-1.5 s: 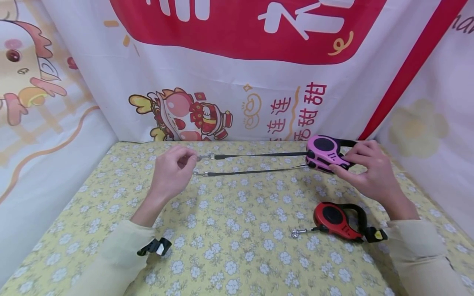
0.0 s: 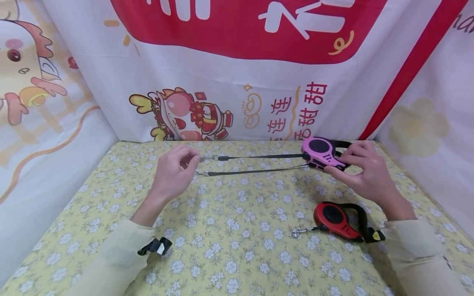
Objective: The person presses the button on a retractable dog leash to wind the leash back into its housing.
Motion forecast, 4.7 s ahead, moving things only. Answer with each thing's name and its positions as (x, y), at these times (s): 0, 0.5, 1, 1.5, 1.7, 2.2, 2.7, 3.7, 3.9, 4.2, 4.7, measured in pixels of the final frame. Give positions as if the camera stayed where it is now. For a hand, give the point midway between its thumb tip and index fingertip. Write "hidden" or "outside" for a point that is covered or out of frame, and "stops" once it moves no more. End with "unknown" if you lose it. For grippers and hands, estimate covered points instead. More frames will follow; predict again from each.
pink retractable dog leash: (323, 153) (320, 153) (318, 154) (316, 154) (315, 154) (312, 156) (307, 157) (295, 162) (293, 162) (288, 164) (282, 168)
left hand: (196, 158) (198, 158) (201, 158) (202, 160) (202, 160) (205, 161) (207, 162) (216, 167) (218, 168) (221, 171) (229, 176)
right hand: (325, 167) (323, 168) (322, 170) (318, 172) (317, 172) (314, 173) (310, 175) (301, 179) (299, 179) (296, 181) (291, 188)

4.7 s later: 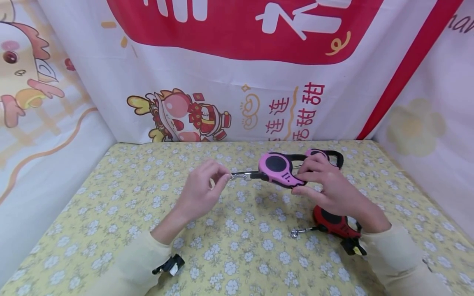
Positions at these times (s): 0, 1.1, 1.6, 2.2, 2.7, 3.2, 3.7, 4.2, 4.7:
pink retractable dog leash: (281, 169) (306, 168) (331, 182) (333, 185) stops
left hand: (227, 177) (256, 178) (288, 188) (280, 182) (225, 169) (210, 175) (204, 177) (203, 176) (200, 174)
right hand: (289, 188) (315, 185) (339, 194) (343, 194) (333, 161) (326, 164) stops

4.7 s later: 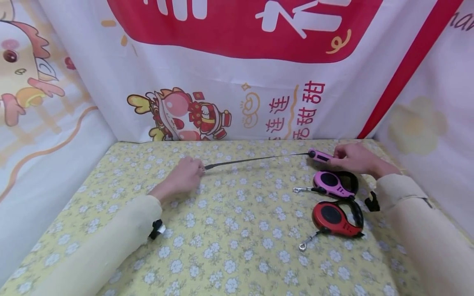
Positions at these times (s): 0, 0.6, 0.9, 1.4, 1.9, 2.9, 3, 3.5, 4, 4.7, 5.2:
pink retractable dog leash: (324, 157) (332, 153) (352, 151) (357, 148) (349, 144) (346, 146) (346, 146) (345, 147) (343, 149) (342, 149) (339, 150)
left hand: (200, 173) (188, 154) (181, 150) (170, 144) (174, 145) (179, 148) (180, 149) (183, 150) (184, 152) (186, 155) (188, 155)
right hand: (326, 162) (332, 162) (355, 160) (363, 158) (352, 161) (351, 162) (350, 162) (347, 163) stops

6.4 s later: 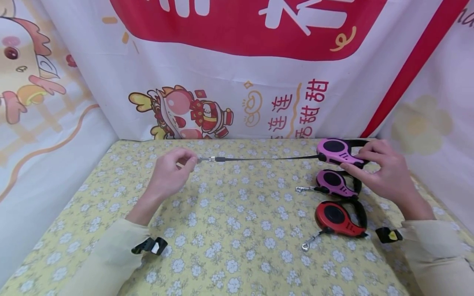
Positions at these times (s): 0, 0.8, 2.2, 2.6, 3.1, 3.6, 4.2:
pink retractable dog leash: (339, 152) (336, 153) (334, 154) (331, 154) (329, 155) (327, 155) (324, 155)
left hand: (194, 158) (198, 159) (200, 162) stops
right hand: (342, 165) (340, 166) (339, 167) (336, 167) (335, 170) (332, 171) (330, 171)

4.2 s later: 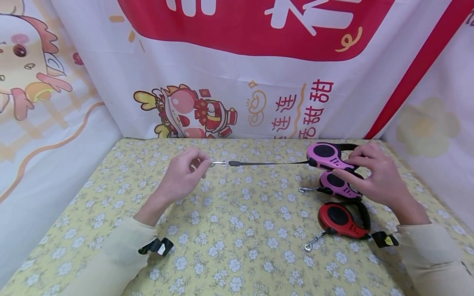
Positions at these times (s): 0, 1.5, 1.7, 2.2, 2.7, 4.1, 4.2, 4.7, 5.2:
pink retractable dog leash: (328, 156) (327, 155) (327, 154) (326, 155) (325, 155) (316, 157) (314, 158) (309, 161) (302, 164)
left hand: (207, 162) (210, 163) (210, 163) (211, 164) (213, 163) (217, 166) (217, 166) (222, 169) (226, 172)
right hand: (333, 172) (332, 171) (331, 171) (333, 172) (330, 172) (325, 178) (324, 178) (319, 179) (312, 185)

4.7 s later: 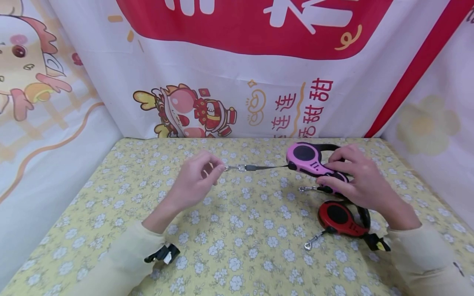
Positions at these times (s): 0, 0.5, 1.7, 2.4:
pink retractable dog leash: (309, 160) (302, 163) (300, 165) (328, 146)
left hand: (221, 168) (226, 172) (241, 181) (287, 160)
right hand: (318, 178) (311, 184) (307, 185) (332, 160)

